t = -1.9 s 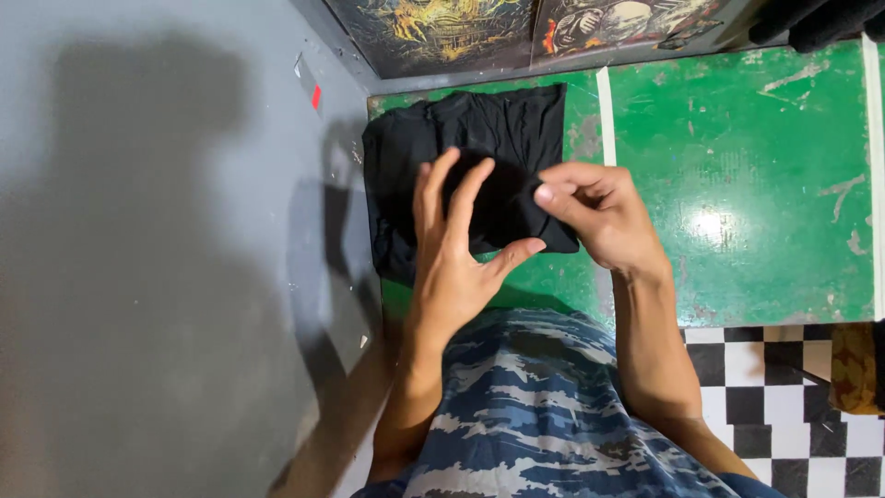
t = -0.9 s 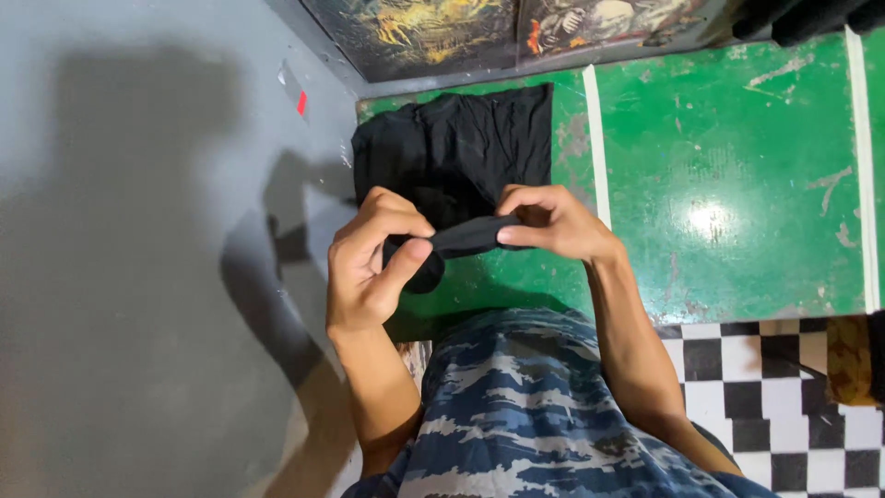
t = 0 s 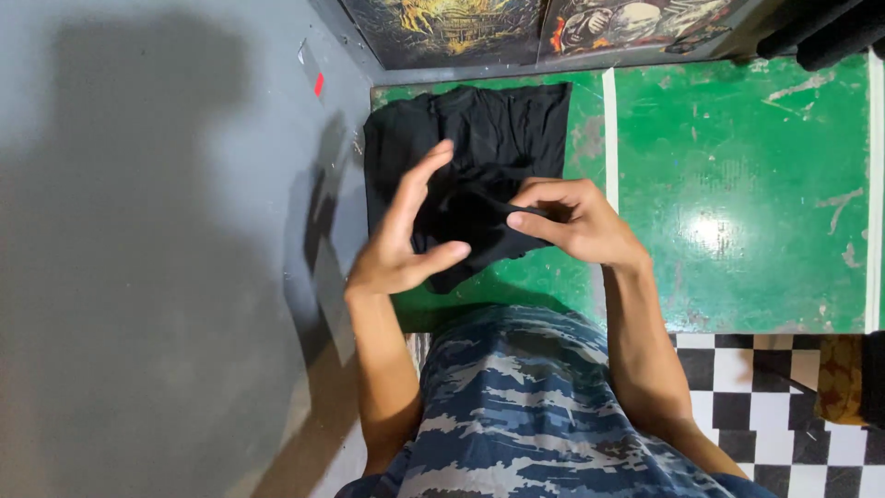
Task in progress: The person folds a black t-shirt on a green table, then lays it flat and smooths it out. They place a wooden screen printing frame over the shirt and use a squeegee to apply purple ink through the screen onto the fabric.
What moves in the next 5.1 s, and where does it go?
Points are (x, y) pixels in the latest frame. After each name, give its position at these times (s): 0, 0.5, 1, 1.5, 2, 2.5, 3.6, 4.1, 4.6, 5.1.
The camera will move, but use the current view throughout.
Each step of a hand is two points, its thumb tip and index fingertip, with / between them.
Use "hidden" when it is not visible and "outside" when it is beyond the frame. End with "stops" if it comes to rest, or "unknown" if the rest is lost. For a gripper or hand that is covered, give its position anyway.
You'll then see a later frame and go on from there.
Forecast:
black t-shirt: (477, 221) (469, 221) (483, 213) (493, 202) (457, 178) (463, 191) (461, 221) (454, 224) (474, 224) (445, 221)
left hand: (468, 243)/(453, 164) (401, 193)/(410, 191) (499, 232)/(498, 201) (438, 241)/(414, 230) (450, 212)/(397, 117) (420, 239)/(356, 153) (362, 218)/(364, 204) (390, 236)/(373, 210) (455, 227)/(463, 226) (311, 220)/(318, 214)
right hand: (510, 219)/(507, 224) (525, 226)/(528, 222) (511, 218)/(506, 220) (604, 114)/(610, 109) (495, 202)/(502, 181) (551, 182)/(560, 158) (527, 188)/(541, 216) (499, 239)/(495, 240) (504, 242)/(500, 230) (537, 200)/(534, 202)

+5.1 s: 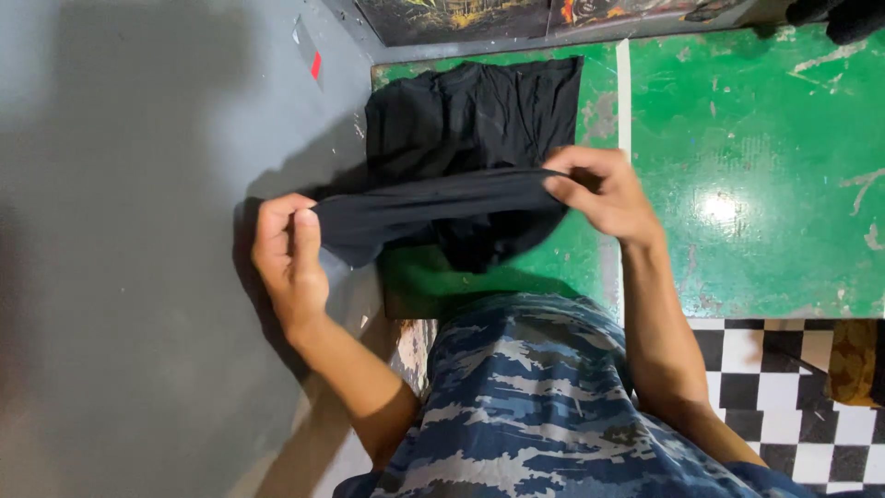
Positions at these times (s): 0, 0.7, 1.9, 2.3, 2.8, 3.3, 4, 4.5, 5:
black t-shirt: (449, 208) (493, 219) (497, 216) (488, 215) (522, 241) (498, 214) (484, 206) (487, 210) (491, 204)
left hand: (310, 209)/(317, 202) (462, 217)/(460, 209) (442, 198)/(451, 190) (424, 208)/(427, 198) (476, 287)/(493, 222) (481, 259)/(485, 262) (450, 217)/(447, 210) (433, 192)/(425, 186) (446, 209)/(426, 179)
right hand: (545, 184)/(542, 186) (524, 214)/(522, 192) (538, 212)/(541, 191) (559, 205)/(557, 183) (537, 229)/(523, 226) (530, 171)/(534, 146) (528, 169)/(532, 160) (554, 154)/(560, 138) (534, 196)/(536, 140)

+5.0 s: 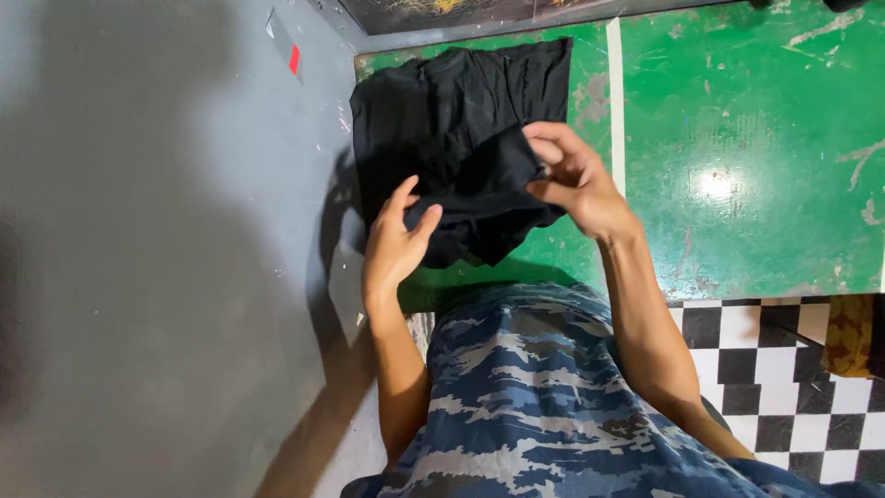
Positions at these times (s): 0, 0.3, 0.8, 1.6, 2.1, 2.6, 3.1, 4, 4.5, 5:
black t-shirt: (481, 201) (481, 195) (496, 212) (458, 197) (463, 183) (475, 207) (461, 209) (477, 202) (436, 204) (460, 194)
left hand: (436, 207)/(415, 177) (462, 219)/(445, 195) (421, 210)/(434, 193) (445, 207)/(415, 198) (412, 179)/(404, 140) (472, 228)/(469, 222) (414, 218)/(413, 192) (402, 227)/(410, 199) (353, 199)/(380, 174) (384, 189)/(381, 181)
right hand: (525, 192)/(524, 134) (521, 202)/(520, 142) (574, 164)/(577, 144) (513, 183)/(506, 167) (456, 244)/(457, 234) (488, 186)/(488, 181) (521, 199)/(535, 198) (576, 141)/(546, 141) (495, 191)/(492, 205) (513, 188)/(500, 162)

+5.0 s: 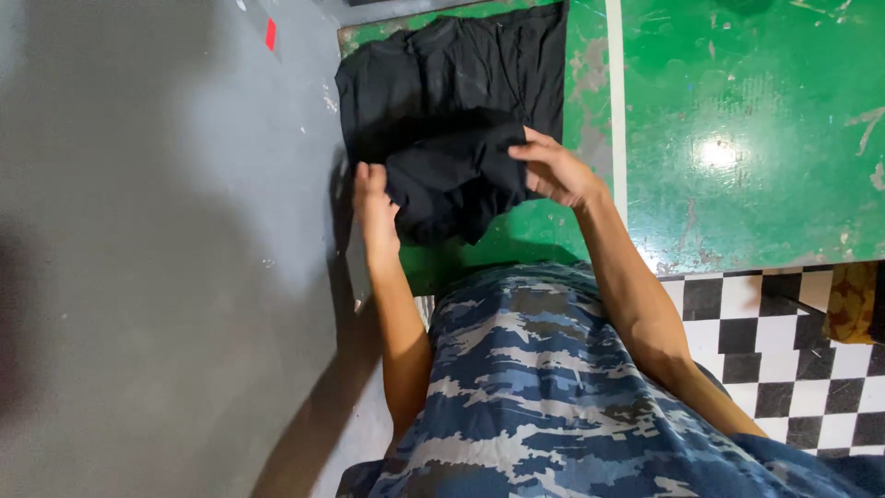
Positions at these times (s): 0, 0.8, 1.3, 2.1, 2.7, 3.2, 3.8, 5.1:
black t-shirt: (454, 173) (488, 147) (454, 165) (479, 158) (462, 148) (461, 156) (455, 169) (439, 178)
left hand: (374, 170)/(371, 162) (458, 157)/(452, 148) (470, 188)/(460, 189) (429, 205)/(442, 182) (468, 199)/(386, 123) (432, 177)/(424, 142) (407, 159)/(400, 152) (372, 164)/(383, 175)
right hand: (508, 164)/(494, 137) (535, 159)/(527, 102) (474, 192)/(469, 161) (523, 128)/(539, 86) (503, 142)/(495, 144) (458, 205)/(475, 156) (481, 194)/(484, 133) (482, 149)/(484, 169)

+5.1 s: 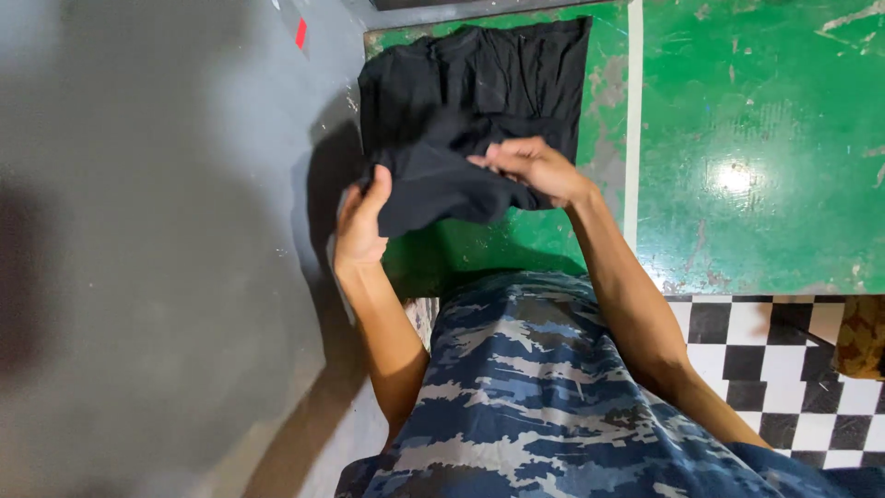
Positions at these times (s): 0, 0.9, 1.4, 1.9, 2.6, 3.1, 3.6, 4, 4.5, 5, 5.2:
black t-shirt: (449, 177) (445, 178) (450, 178) (463, 156) (404, 202) (494, 177) (487, 177) (573, 265) outside outside outside
left hand: (385, 157)/(394, 170) (413, 182)/(403, 139) (396, 229)/(383, 199) (471, 178)/(443, 129) (271, 209)/(303, 178) (454, 205)/(430, 190) (489, 196)/(479, 193) (603, 326)/(567, 323) (775, 225)/(751, 222) outside outside
right hand: (494, 152)/(495, 172) (491, 155)/(482, 177) (497, 163)/(500, 137) (479, 156)/(484, 123) (481, 193)/(480, 184) (558, 207)/(558, 205) (514, 250)/(537, 230) (569, 249)/(570, 198) outside outside outside

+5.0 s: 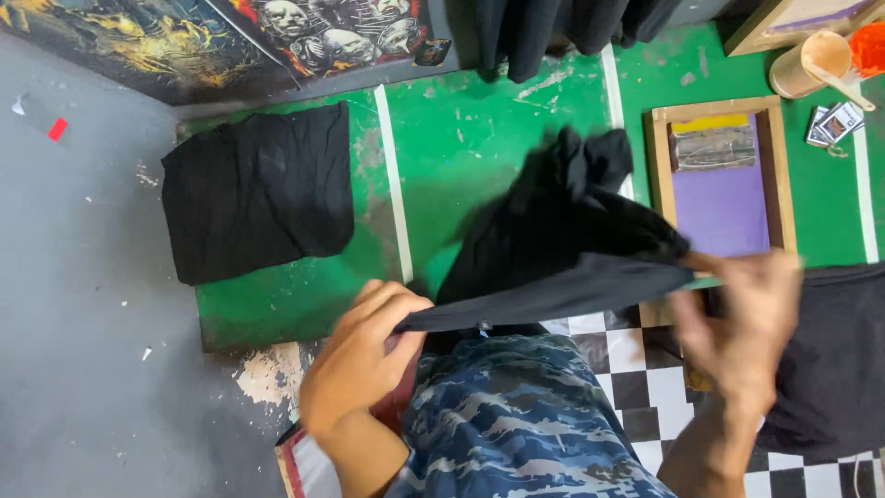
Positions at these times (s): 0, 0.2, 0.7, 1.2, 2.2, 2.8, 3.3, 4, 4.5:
black t-shirt: (560, 249) (491, 246) (490, 159) (494, 172) (486, 201) (472, 195) (491, 179) (491, 178) (485, 174)
left hand: (420, 322)/(431, 309) (387, 199)/(415, 178) (453, 211)/(444, 183) (457, 263)/(457, 268) (430, 240)/(420, 231) (414, 208)/(403, 204) (430, 183)/(435, 193) (441, 243)/(435, 250) (444, 298)/(429, 291)
right hand: (682, 290)/(684, 261) (741, 211)/(760, 179) (519, 218)/(535, 175) (513, 267)/(549, 230) (456, 167)/(468, 162) (446, 112)/(448, 109) (447, 66)/(451, 76) (425, 121)/(421, 95) (431, 175)/(427, 156)

